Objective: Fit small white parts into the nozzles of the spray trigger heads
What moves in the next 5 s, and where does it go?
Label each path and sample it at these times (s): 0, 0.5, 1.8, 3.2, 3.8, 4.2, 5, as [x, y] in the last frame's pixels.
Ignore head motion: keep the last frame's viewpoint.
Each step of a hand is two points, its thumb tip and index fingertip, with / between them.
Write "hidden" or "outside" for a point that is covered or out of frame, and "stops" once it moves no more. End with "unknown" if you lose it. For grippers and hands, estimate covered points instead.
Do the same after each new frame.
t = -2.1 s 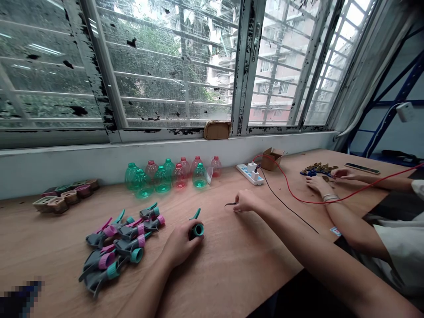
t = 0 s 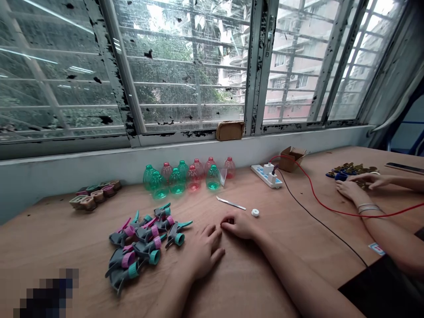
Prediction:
gray spray head with teal collar: [176, 236] [176, 236] [176, 236] [181, 228] [199, 230] stops
left hand: [223, 250]/[224, 231] [222, 251]/[223, 235] [220, 249]/[222, 237] [184, 239]/[196, 231] [203, 235]/[208, 228] [202, 236]/[208, 226] [203, 234]/[205, 221]
right hand: [224, 225]/[220, 227] [228, 227]/[222, 228] [223, 226]/[220, 223] [224, 227]/[218, 219] [256, 213]/[256, 207] [256, 215]/[256, 215] [255, 203]/[256, 205]

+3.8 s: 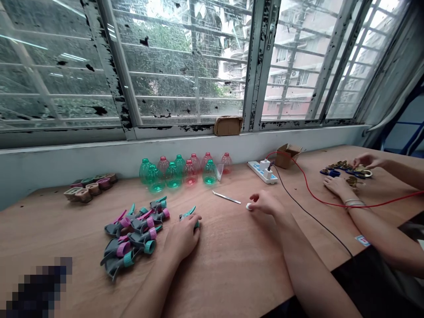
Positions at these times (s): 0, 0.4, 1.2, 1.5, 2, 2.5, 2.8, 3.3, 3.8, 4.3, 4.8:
small white washer: hidden hidden hidden hidden [249, 205] [233, 204] [218, 203] [202, 219] hidden hidden hidden
left hand: [198, 227]/[202, 220] [197, 227]/[202, 219] [197, 226]/[200, 213] [197, 226]/[200, 214] [198, 226]/[200, 214] [197, 220]/[198, 209] [200, 224]/[200, 207] [205, 225]/[206, 210] [204, 226]/[207, 211] [206, 228]/[211, 215] [206, 226]/[213, 214]
right hand: [250, 207]/[251, 201] [250, 209]/[250, 209] [249, 197]/[250, 199] [253, 200]/[250, 200] [250, 203]/[249, 206] [251, 193]/[251, 198] [220, 202]/[219, 203] [206, 222]/[204, 225] [206, 224]/[202, 225] [206, 220]/[203, 221] [206, 219]/[204, 221]

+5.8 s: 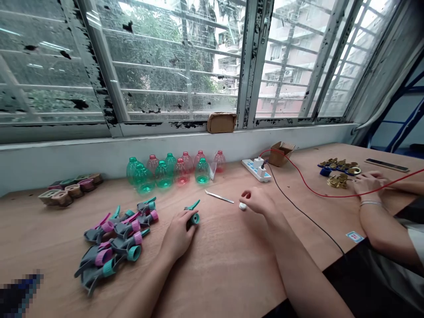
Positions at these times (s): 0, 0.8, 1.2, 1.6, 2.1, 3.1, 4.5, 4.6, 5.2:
gray spray head with teal collar: [193, 217] [192, 201] stops
gray spray head with pink collar: [148, 218] [148, 218] [152, 217] [160, 215] [196, 227] [195, 228] [184, 199] stops
gray spray head with teal collar: [146, 207] [146, 207] [146, 207] [146, 207] [146, 207] [146, 207] hidden hidden [166, 209]
small white washer: hidden [243, 203] [209, 215] [206, 219] [200, 227] hidden hidden hidden hidden
left hand: [194, 223]/[199, 210] [144, 216]/[150, 209] [152, 221]/[158, 212] [161, 221]/[167, 202] [200, 233]/[205, 217] [198, 231]/[204, 225] [184, 205]/[190, 197] [182, 205]/[188, 195] [161, 215]/[167, 206]
right hand: [240, 200]/[241, 199] [242, 206]/[242, 203] [208, 220]/[211, 215] [208, 225]/[204, 219] [201, 238]/[198, 225] [200, 229]/[197, 231] [244, 211]/[242, 200] [244, 211]/[242, 201] [243, 208]/[243, 204]

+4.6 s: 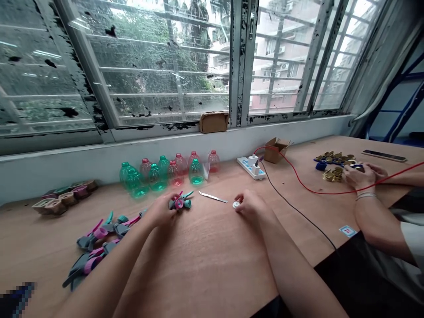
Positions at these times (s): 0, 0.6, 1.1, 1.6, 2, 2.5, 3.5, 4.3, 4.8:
gray spray head with teal collar: hidden [153, 214] [152, 204] [184, 228] [183, 229] [184, 230] [187, 229] [167, 204] [164, 213]
small white washer: [236, 204] [236, 204] [235, 198] [193, 223] [191, 225] hidden hidden hidden hidden
left hand: [174, 208]/[180, 198] [154, 220]/[160, 210] [157, 211]/[163, 201] [192, 231]/[196, 219] [192, 233]/[194, 216] [192, 233]/[197, 221] [191, 233]/[196, 222] [163, 210]/[171, 200] [130, 226]/[142, 216]
right hand: [238, 211]/[236, 201] [236, 208]/[237, 204] [234, 203]/[234, 198] [192, 233]/[190, 221] [192, 233]/[189, 220] [194, 229]/[192, 229] [193, 224]/[192, 227] [234, 212]/[234, 199] [237, 208]/[235, 205]

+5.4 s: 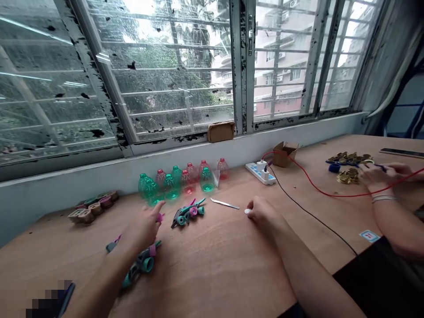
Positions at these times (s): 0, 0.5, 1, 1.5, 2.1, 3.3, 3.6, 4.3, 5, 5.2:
gray spray head with pink collar: [175, 234] [199, 233] [197, 236] [197, 239] [200, 237] [200, 236] [199, 236] [169, 218] [165, 222] [165, 222]
small white washer: [248, 211] [230, 220] [203, 233] [201, 238] hidden [203, 236] [202, 236] [170, 219] stops
small white washer: hidden hidden hidden hidden hidden hidden hidden [249, 212] [221, 214] [214, 219]
right hand: [250, 217]/[248, 212] [239, 206]/[241, 202] [202, 241]/[201, 233] [205, 237]/[201, 237] [205, 236]/[204, 238] [209, 229]/[208, 233] [213, 233]/[209, 235] [252, 218]/[249, 212] [222, 218]/[219, 212] [215, 223]/[211, 216]

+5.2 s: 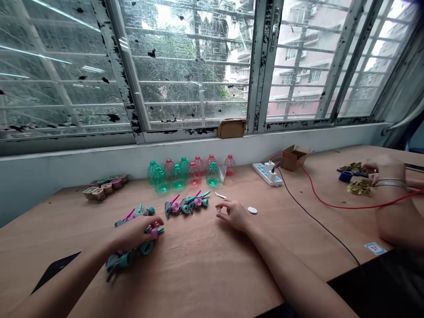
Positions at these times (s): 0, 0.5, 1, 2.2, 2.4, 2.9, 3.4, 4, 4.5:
gray spray head with pink collar: [153, 231] [200, 214] [207, 223] [206, 227] [207, 226] [206, 227] [205, 228] [162, 201] [162, 214]
small white washer: [218, 211] [217, 209] [209, 221] hidden hidden hidden [207, 227] [165, 201] [165, 215]
left hand: [158, 232]/[162, 227] [201, 214]/[205, 204] [209, 227]/[210, 215] [208, 231]/[215, 218] [208, 230]/[214, 226] [208, 230]/[213, 226] [207, 230]/[210, 224] [166, 206]/[170, 198] [150, 206]/[154, 196]
right hand: [218, 215]/[216, 208] [215, 214]/[215, 209] [208, 228]/[207, 220] [210, 227]/[208, 227] [210, 228]/[208, 230] [209, 223]/[209, 226] [254, 214]/[253, 201] [254, 215]/[252, 209] [254, 214]/[252, 209]

